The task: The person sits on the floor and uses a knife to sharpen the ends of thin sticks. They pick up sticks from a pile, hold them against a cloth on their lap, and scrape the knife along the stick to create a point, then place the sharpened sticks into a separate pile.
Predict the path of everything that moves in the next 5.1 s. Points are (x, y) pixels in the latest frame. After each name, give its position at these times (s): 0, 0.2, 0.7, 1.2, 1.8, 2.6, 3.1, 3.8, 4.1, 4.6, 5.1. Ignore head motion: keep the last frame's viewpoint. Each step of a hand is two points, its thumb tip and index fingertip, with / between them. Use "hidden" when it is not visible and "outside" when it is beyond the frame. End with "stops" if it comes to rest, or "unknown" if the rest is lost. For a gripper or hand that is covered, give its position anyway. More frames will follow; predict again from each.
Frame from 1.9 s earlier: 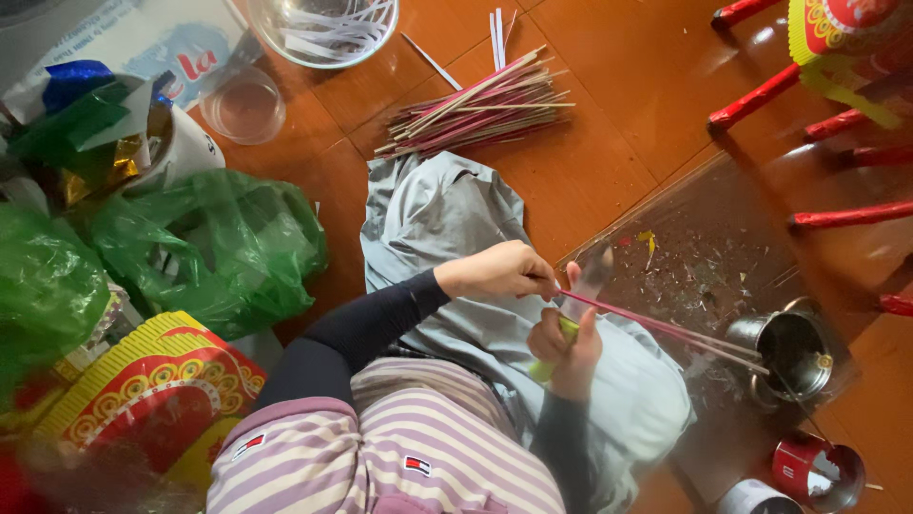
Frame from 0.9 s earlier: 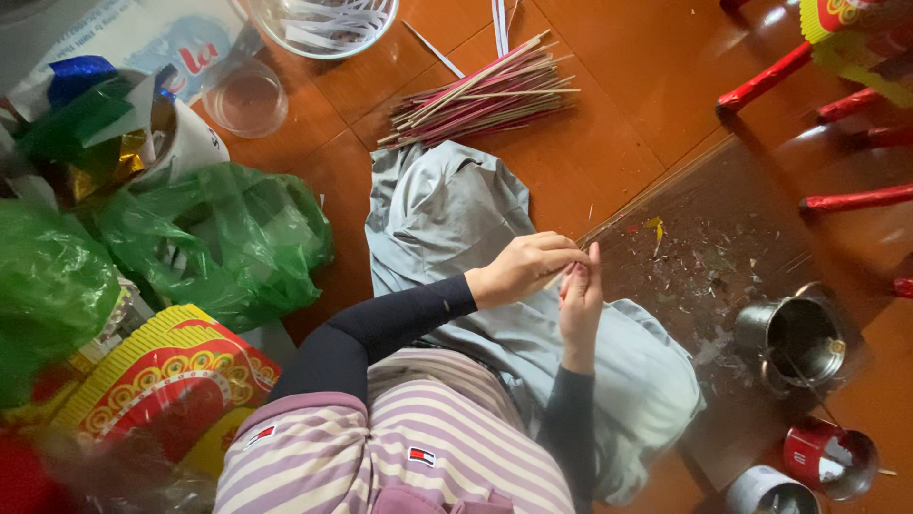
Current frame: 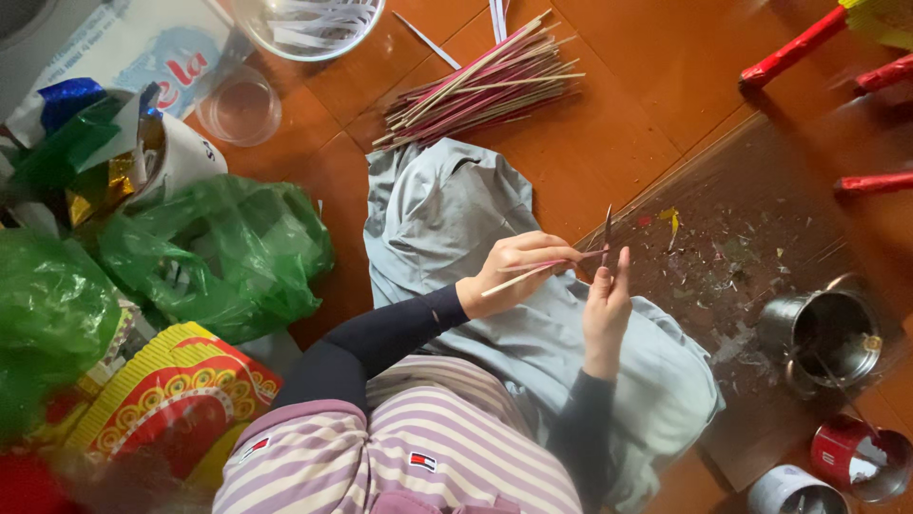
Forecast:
knife with green handle: (605, 257) (606, 261) (609, 269) (632, 256) (659, 239) (610, 249) (593, 249) (575, 245) (575, 226) (559, 235) (557, 242)
red bamboo stick: (545, 267) (493, 232) (620, 218) (692, 211) (666, 233) stops
red bamboo stick: hidden hidden hidden hidden (590, 127) (449, 226) (441, 232) (439, 199) (447, 195) (455, 210) (455, 209)
left hand: (564, 267)/(577, 253) (542, 231)/(549, 226) (606, 188)/(601, 177) (509, 118)/(508, 115) (556, 138)/(572, 132) (560, 247)/(565, 239) (549, 245)/(548, 239) (529, 178)/(530, 167) (533, 189)/(539, 179) (536, 212)/(543, 204) (534, 217)/(539, 216)
right hand: (603, 269)/(625, 252) (645, 281)/(642, 270) (597, 257)/(596, 249) (669, 256)/(675, 249) (650, 230)/(650, 218) (585, 243)/(582, 239) (560, 247)/(566, 233) (590, 241)/(569, 219) (595, 229)/(568, 196) (580, 235)/(549, 207) (576, 240)/(544, 215)

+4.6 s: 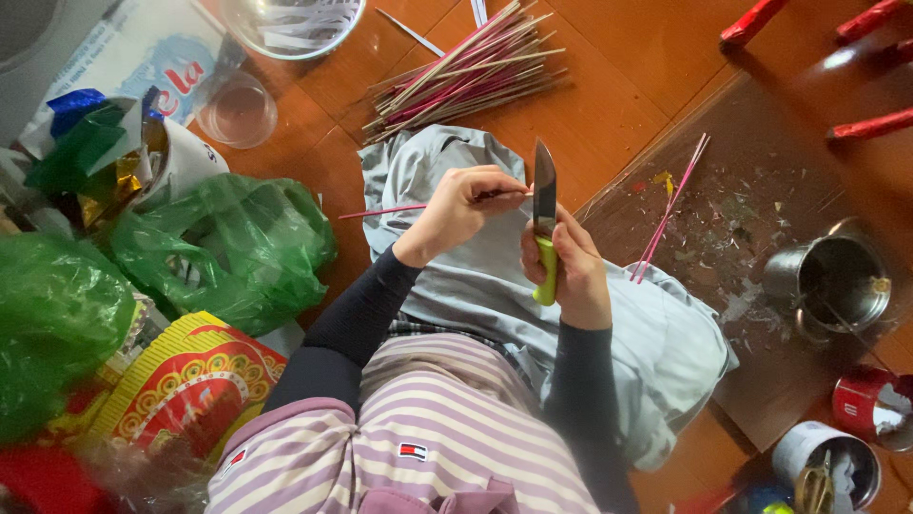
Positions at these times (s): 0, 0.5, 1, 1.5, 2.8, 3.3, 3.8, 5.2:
knife with green handle: (544, 223) (543, 230) (534, 233) (535, 261) (539, 295) (548, 299) (535, 293) (558, 287)
red bamboo stick: (435, 206) (434, 204) (432, 216) (427, 237) (440, 262) (457, 266) (489, 272) (650, 300)
left hand: (519, 200)/(526, 191) (517, 206)/(523, 204) (513, 205)/(515, 211) (517, 238)/(517, 241) (524, 290)/(524, 281) (518, 287)/(519, 286) (523, 281)/(514, 286) (529, 272)/(525, 278)
right hand: (564, 221)/(532, 193) (562, 226)/(527, 202) (555, 230)/(524, 204) (554, 258)/(529, 238) (562, 291)/(535, 280) (572, 292)/(534, 258) (558, 288)/(521, 261) (581, 283)/(549, 247)

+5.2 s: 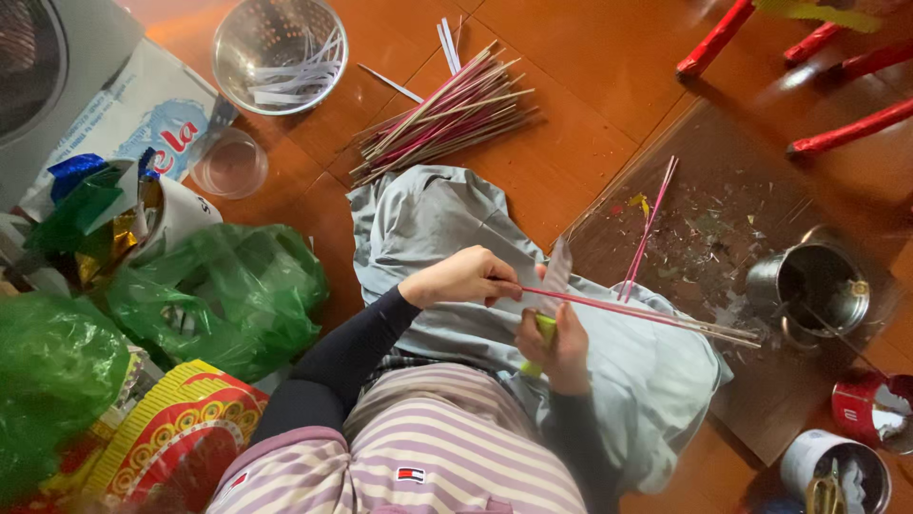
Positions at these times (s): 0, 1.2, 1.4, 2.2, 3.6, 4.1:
knife with green handle: (546, 308) (511, 330) (504, 329) (587, 282) (645, 241) (635, 258)
red bamboo stick: (635, 314) (633, 263) (636, 228) (581, 161) (658, 214) (658, 214)
plain bamboo stick: hidden hidden hidden hidden (515, 144) (505, 240)
left hand: (516, 296)/(513, 302) (544, 280)/(546, 270) (546, 265)/(547, 256) (536, 221)/(540, 209) (509, 150)/(517, 140) (491, 246)/(508, 230)
right hand: (567, 303)/(535, 271) (516, 289)/(503, 300) (511, 287)/(495, 297) (574, 272)/(567, 273) (620, 236)/(614, 236) (606, 253)/(599, 258)

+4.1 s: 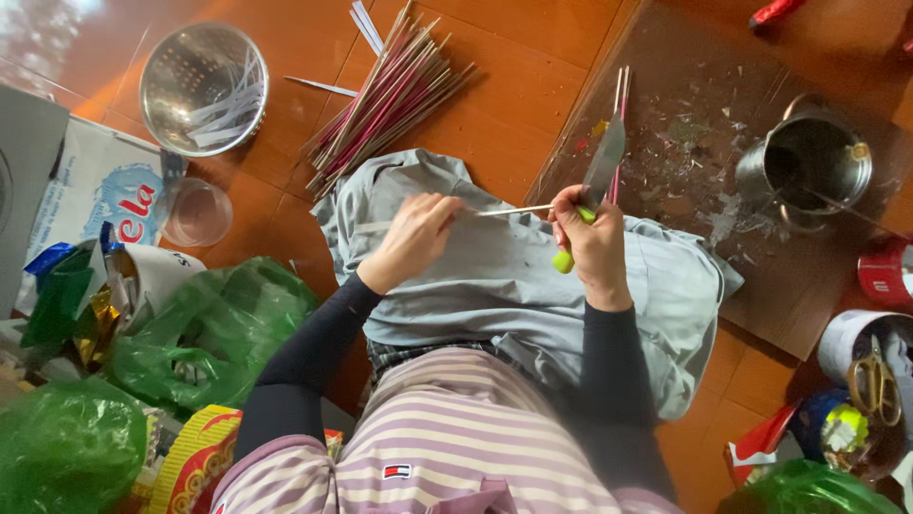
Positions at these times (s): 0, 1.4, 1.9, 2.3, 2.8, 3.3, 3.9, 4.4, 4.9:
knife with green handle: (591, 197) (506, 249) (505, 252) (507, 255) (505, 265) (506, 271) (525, 253) (520, 258) (537, 251)
plain bamboo stick: (459, 216) (427, 241) (424, 245) (401, 248) (392, 256) (389, 258) (432, 256) (440, 257) (463, 251)
left hand: (450, 225)/(461, 205) (474, 230)/(483, 231) (476, 233)/(484, 235) (476, 233)/(483, 235) (480, 245)/(477, 251) (483, 257)/(479, 259) (492, 256)/(495, 257) (485, 259)/(491, 258) (492, 253)/(497, 248)
right hand: (560, 200)/(556, 207) (522, 240)/(482, 222) (521, 243)/(480, 228) (523, 242)/(487, 231) (522, 251)/(493, 241) (521, 257)/(500, 249) (543, 248)/(513, 224) (541, 253)/(501, 229) (553, 236)/(520, 218)

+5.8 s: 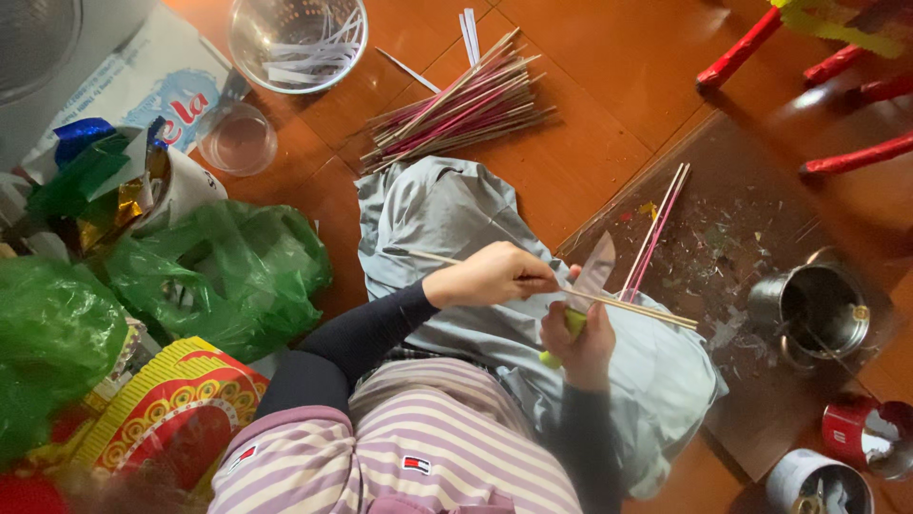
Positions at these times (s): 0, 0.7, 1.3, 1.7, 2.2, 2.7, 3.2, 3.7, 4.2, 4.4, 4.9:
knife with green handle: (579, 300) (569, 303) (568, 301) (574, 299) (579, 297) (573, 296) (560, 288) (515, 335) (500, 337) (511, 324) (543, 285)
plain bamboo stick: (549, 287) (592, 298) (635, 304) (669, 308) (683, 311) (694, 313) (712, 310) (649, 269) (637, 231) (689, 208) (536, 152)
left hand: (549, 290)/(553, 290) (550, 298)/(557, 295) (558, 294)/(559, 292) (554, 286)/(552, 287) (548, 281)/(551, 281) (542, 281)/(546, 284) (541, 276)/(551, 260) (554, 286)/(555, 277) (543, 272)/(548, 269) (569, 257)/(571, 245) (531, 215)/(534, 219)
right hand: (606, 304)/(571, 272) (598, 302)/(566, 264) (597, 299)/(563, 263) (600, 295)/(566, 259) (604, 300)/(574, 261) (592, 293)/(564, 260) (581, 282)/(553, 262) (525, 288)/(506, 302) (502, 290)/(488, 318) (478, 306)/(467, 329) (523, 281)/(513, 275)

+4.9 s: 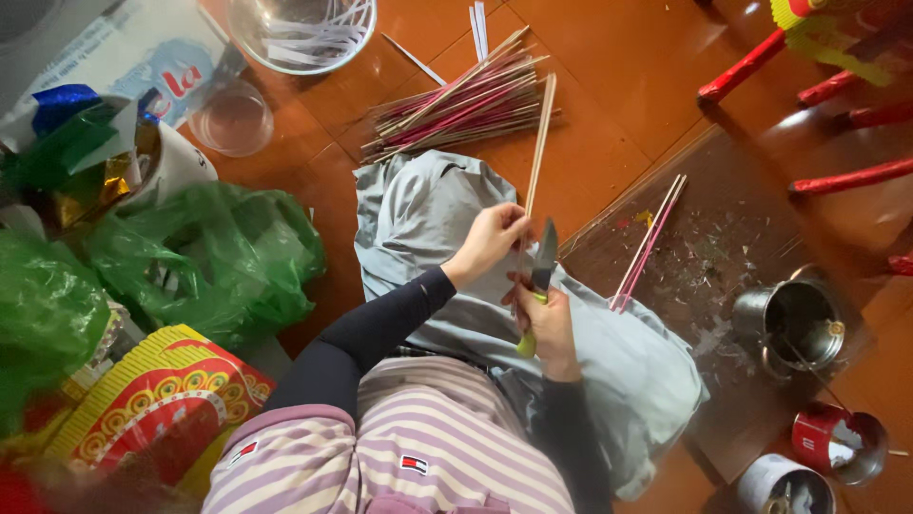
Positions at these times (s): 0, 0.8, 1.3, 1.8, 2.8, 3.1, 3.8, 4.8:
knife with green handle: (538, 288) (611, 293) (648, 295) (655, 274) (610, 277) (589, 276) (572, 314) (561, 315)
plain bamboo stick: (539, 154) (664, 237) (654, 240) stops
plain bamboo stick: hidden hidden hidden (482, 123) (463, 284) (467, 280) (480, 264) (462, 244)
left hand: (530, 217)/(533, 221) (479, 121)/(476, 114) (472, 123)/(473, 122) (498, 125)/(505, 119) (554, 280)/(561, 271) (554, 281)/(564, 273) (540, 279)/(544, 271) (534, 281)/(538, 275)
right hand: (518, 284)/(508, 277) (643, 286)/(645, 294) (643, 277)/(640, 292) (641, 260)/(635, 263) (583, 272)/(580, 273) (572, 277)/(569, 282) (593, 316)/(557, 286) (579, 318)/(544, 281)

